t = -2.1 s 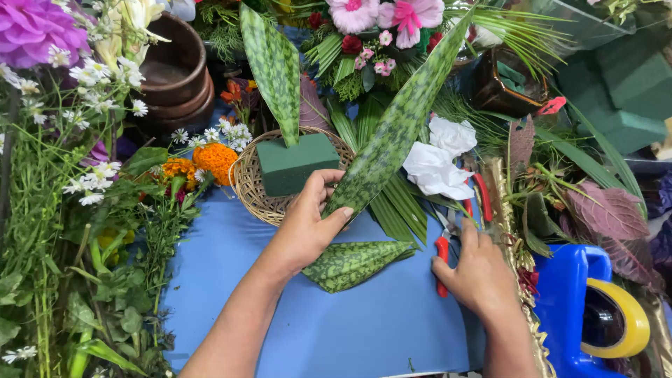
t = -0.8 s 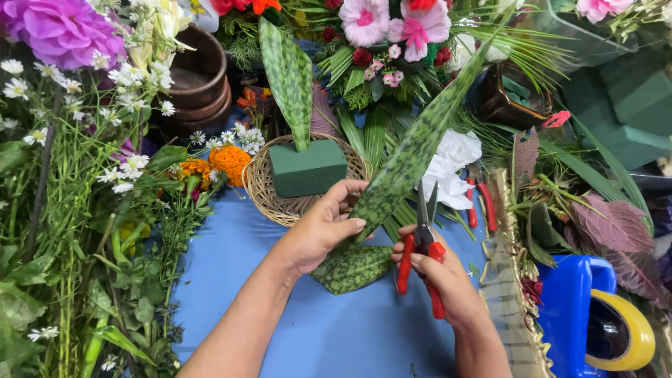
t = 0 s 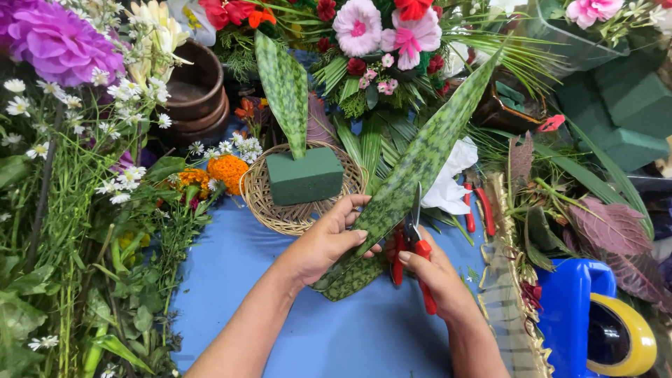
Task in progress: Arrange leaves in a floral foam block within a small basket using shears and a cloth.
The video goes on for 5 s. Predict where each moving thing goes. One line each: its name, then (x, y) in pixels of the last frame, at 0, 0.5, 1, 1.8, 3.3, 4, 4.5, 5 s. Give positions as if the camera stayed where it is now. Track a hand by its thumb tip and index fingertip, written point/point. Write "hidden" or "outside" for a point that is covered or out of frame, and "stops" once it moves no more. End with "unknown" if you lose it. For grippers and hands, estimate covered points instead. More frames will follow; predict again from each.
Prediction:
long mottled snake plant leaf: (422, 163) (421, 166) (428, 167) (444, 176) (427, 178) (446, 171) (427, 163) (427, 163)
narrow snake plant leaf offcut: hidden hidden hidden hidden hidden hidden (372, 219) (399, 292)
red-handled shears: (412, 237) (412, 241) (414, 242) (420, 242) (414, 247) (420, 245) (421, 232) (432, 229)
left hand: (365, 234)/(372, 201) (370, 230)/(374, 202) (372, 232)/(377, 203) (375, 235)/(385, 212) (381, 240)/(393, 193) (385, 247)/(400, 204) (354, 215)/(356, 163) (370, 228)/(389, 188)
right hand: (399, 256)/(392, 242) (404, 260)/(391, 239) (401, 257)/(397, 236) (404, 257)/(402, 248) (396, 255)/(398, 256) (398, 255)/(394, 239) (412, 252)/(400, 221) (429, 239)/(407, 221)

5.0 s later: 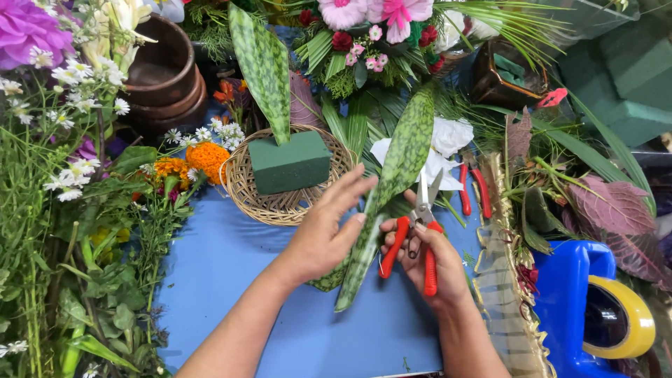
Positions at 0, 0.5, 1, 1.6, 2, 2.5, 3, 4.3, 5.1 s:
long mottled snake plant leaf: (407, 145) (409, 150) (409, 132) (374, 142) (364, 134) (358, 127) (358, 127) (356, 137) (353, 139)
red-handled shears: (422, 215) (445, 208) (451, 204) (403, 237) stops
crumpled white cloth: (441, 152) (441, 152) (441, 152) (441, 152) (428, 157) (461, 119) (579, 101) (525, 91) (507, 113)
left hand: (356, 216)/(376, 173) (381, 230)/(398, 210) (385, 208)/(390, 174) (320, 180)/(328, 150) (293, 178)/(294, 152) (284, 176)/(283, 151) (285, 178)/(284, 154) (292, 180)/(294, 157) (292, 181)/(294, 159)
right hand: (421, 225)/(397, 207) (433, 220)/(422, 192) (432, 216)/(436, 189) (391, 251)/(409, 219) (416, 183)/(434, 145) (469, 139)/(478, 132) (590, 101)/(611, 106) (539, 126)/(542, 98) (528, 126)/(523, 126)

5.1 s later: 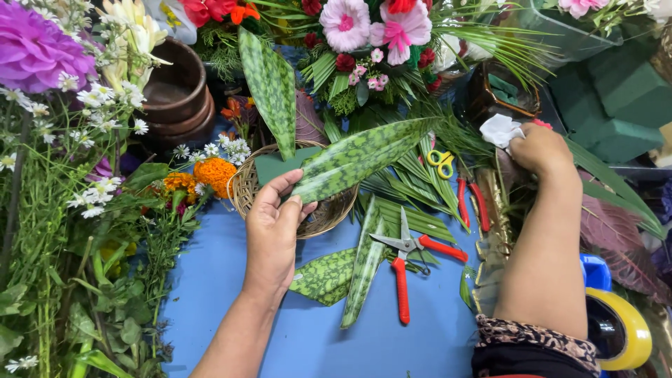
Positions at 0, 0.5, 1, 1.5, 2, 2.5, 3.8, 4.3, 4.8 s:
long mottled snake plant leaf: (357, 158) (358, 159) (377, 144) (393, 147) (370, 151) (364, 169) (385, 173) (390, 195) (384, 195)
red-handled shears: (405, 248) (405, 248) (405, 248) (405, 248) (405, 248) (404, 246) (421, 244) (410, 245) (405, 248)
crumpled white cloth: (501, 130) (482, 135) (473, 136) (498, 133) stops
left hand: (296, 196)/(298, 175) (297, 198)/(301, 176) (309, 210)/(304, 173) (343, 232)/(332, 178) (348, 220)/(348, 195) (350, 229)/(349, 197) (352, 230)/(360, 203) (360, 237)/(370, 214) (361, 228)/(359, 207)
right hand: (520, 143)/(516, 143) (494, 138)/(508, 145) (477, 139)/(479, 139) (430, 131)/(431, 121) (417, 231)/(422, 206) (402, 289)/(428, 238) (411, 259)/(404, 238) (404, 261)/(396, 254) (397, 265)/(398, 265)

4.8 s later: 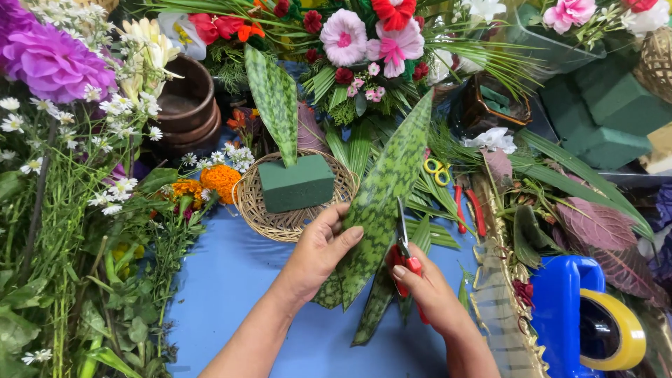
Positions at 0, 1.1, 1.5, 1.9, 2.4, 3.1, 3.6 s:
long mottled snake plant leaf: (383, 200) (392, 210) (395, 211) (400, 221) (395, 230) (369, 227) (365, 236)
red-handled shears: (404, 252) (405, 257) (404, 257) (413, 255) (412, 251) (414, 235) (439, 237)
left hand: (361, 231)/(360, 211) (366, 240)/(364, 210) (365, 240)/(364, 210) (375, 247)/(385, 222) (373, 249)/(385, 222) (361, 239)/(362, 212) (362, 259)/(378, 223)
right hand: (397, 268)/(398, 269) (394, 272)/(389, 269) (391, 267)/(393, 277) (398, 267)/(391, 265) (397, 262)/(383, 240) (402, 248)/(394, 257) (422, 245)/(442, 235)

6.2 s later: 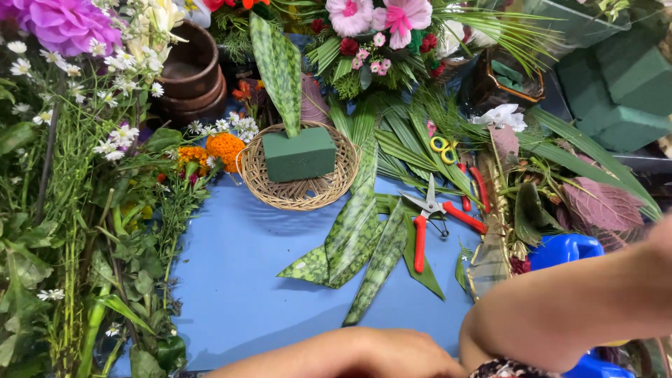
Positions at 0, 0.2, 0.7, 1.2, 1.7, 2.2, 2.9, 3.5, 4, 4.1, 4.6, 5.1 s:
red-handled shears: (430, 210) (430, 210) (430, 210) (430, 210) (430, 210) (430, 210) (430, 210) (430, 210) (430, 210) (410, 198) (424, 207) (456, 196)
left hand: outside (427, 338)/(437, 328) (293, 161)/(278, 132) (298, 189)/(286, 135) (299, 174)/(301, 145) (304, 181)/(305, 154) stops
right hand: outside/(636, 150) (536, 146)/(532, 144) (401, 175)/(398, 170) (381, 187)/(380, 183) (378, 189)/(377, 184) (421, 182)/(422, 183) (427, 191)/(445, 182) (432, 177)/(431, 173) (415, 209)/(430, 195) (406, 232)/(427, 203) (412, 245)/(425, 198) (448, 212)/(454, 178)

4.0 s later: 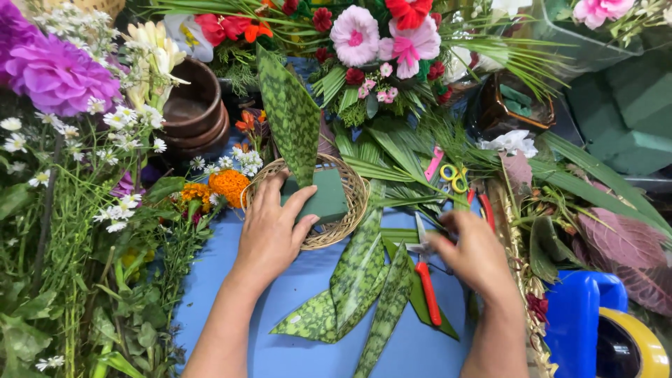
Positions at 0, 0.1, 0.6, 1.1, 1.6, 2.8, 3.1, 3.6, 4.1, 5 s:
red-handled shears: (424, 251) (427, 250) (439, 252) (474, 244) (468, 207) (496, 202) stops
left hand: (313, 216)/(313, 190) (314, 216)/(314, 190) (315, 218)/(313, 190) (313, 216)/(314, 190) (315, 215)/(315, 187) (316, 216)/(314, 188) (316, 215)/(313, 187) (314, 215)/(313, 187) (312, 216)/(311, 189) (255, 272)/(200, 226)
right hand: (426, 239)/(441, 224) (416, 264)/(438, 231) (423, 276)/(435, 226) (461, 246)/(466, 208) (450, 200)/(470, 192) (520, 196)/(506, 180) (530, 190)/(522, 178) (442, 223)/(469, 207) (458, 216)/(461, 219) (337, 242)/(338, 207)

